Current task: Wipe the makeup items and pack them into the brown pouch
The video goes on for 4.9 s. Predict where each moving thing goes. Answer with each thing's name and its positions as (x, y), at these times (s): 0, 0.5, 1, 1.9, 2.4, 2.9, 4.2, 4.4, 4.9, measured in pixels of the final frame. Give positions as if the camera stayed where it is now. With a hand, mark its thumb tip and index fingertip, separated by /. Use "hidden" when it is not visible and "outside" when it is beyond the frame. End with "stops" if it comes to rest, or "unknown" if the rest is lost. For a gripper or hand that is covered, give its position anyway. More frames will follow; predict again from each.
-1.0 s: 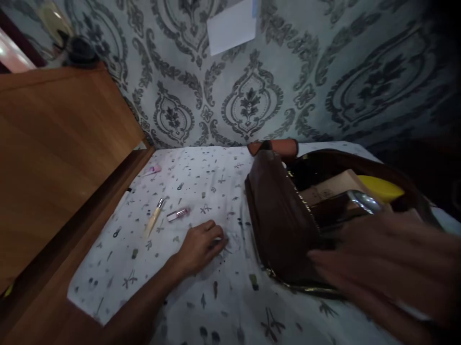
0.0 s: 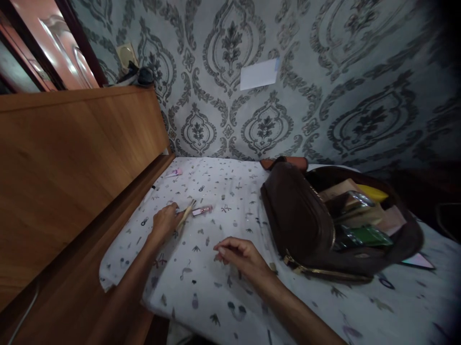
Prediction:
beige makeup tube with metallic cap: (185, 216) (190, 215) (223, 229) (224, 257) (232, 234) (227, 252) (226, 238) (219, 247) (237, 238)
white wipe: (192, 219) (201, 227) (213, 237) (221, 239) (230, 233) (220, 247) (225, 260) (217, 260) (231, 273)
left hand: (183, 210)/(179, 210) (189, 222)/(185, 221) (220, 240)/(216, 235) (228, 213)/(222, 227) (238, 236)/(236, 226) (235, 242)/(234, 246) (229, 251)/(228, 244) (224, 234)/(215, 218) (251, 246)/(245, 235)
right hand: (216, 246)/(215, 252) (223, 250)/(218, 254) (239, 241)/(224, 229) (232, 248)/(221, 257) (237, 240)/(228, 251) (245, 235)/(243, 236) (231, 271)/(232, 270) (231, 283)/(231, 284) (243, 274)/(251, 284)

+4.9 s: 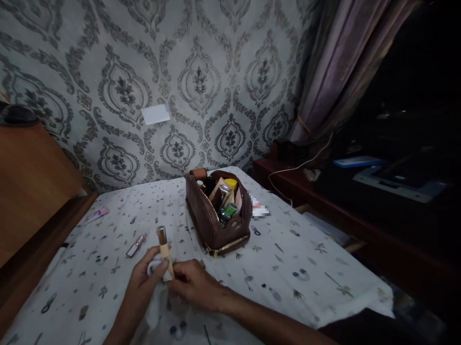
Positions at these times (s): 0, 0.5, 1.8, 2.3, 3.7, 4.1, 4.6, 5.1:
beige makeup tube with metallic cap: (166, 254) (186, 258) (238, 185) (237, 175) hidden hidden hidden hidden
pink lip gloss tube: (135, 245) (135, 245) (135, 245) (135, 245) (135, 245) (135, 245) (140, 236) (140, 242)
white wipe: (156, 292) (169, 285) hidden hidden (209, 226) (179, 238) (146, 251) (152, 253)
left hand: (168, 256)/(169, 247) (188, 261)/(192, 256) (209, 219)/(217, 205) (205, 222)/(216, 203) (203, 226)/(207, 214) (186, 240)/(191, 235) (139, 239)/(142, 232) (137, 246)/(136, 239)
right hand: (172, 286)/(178, 290) (187, 250)/(187, 241) (246, 188)/(240, 193) (237, 177)/(238, 178) (220, 161)/(223, 175) unknown

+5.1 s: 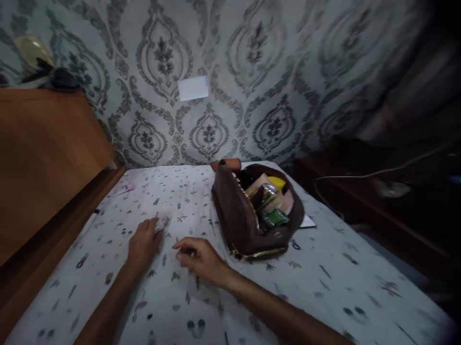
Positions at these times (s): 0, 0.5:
pink lip gloss tube: (161, 223) (185, 237)
left hand: (160, 229)/(159, 221) (184, 244)/(187, 232)
right hand: (177, 257)/(171, 253) (201, 230)/(192, 235)

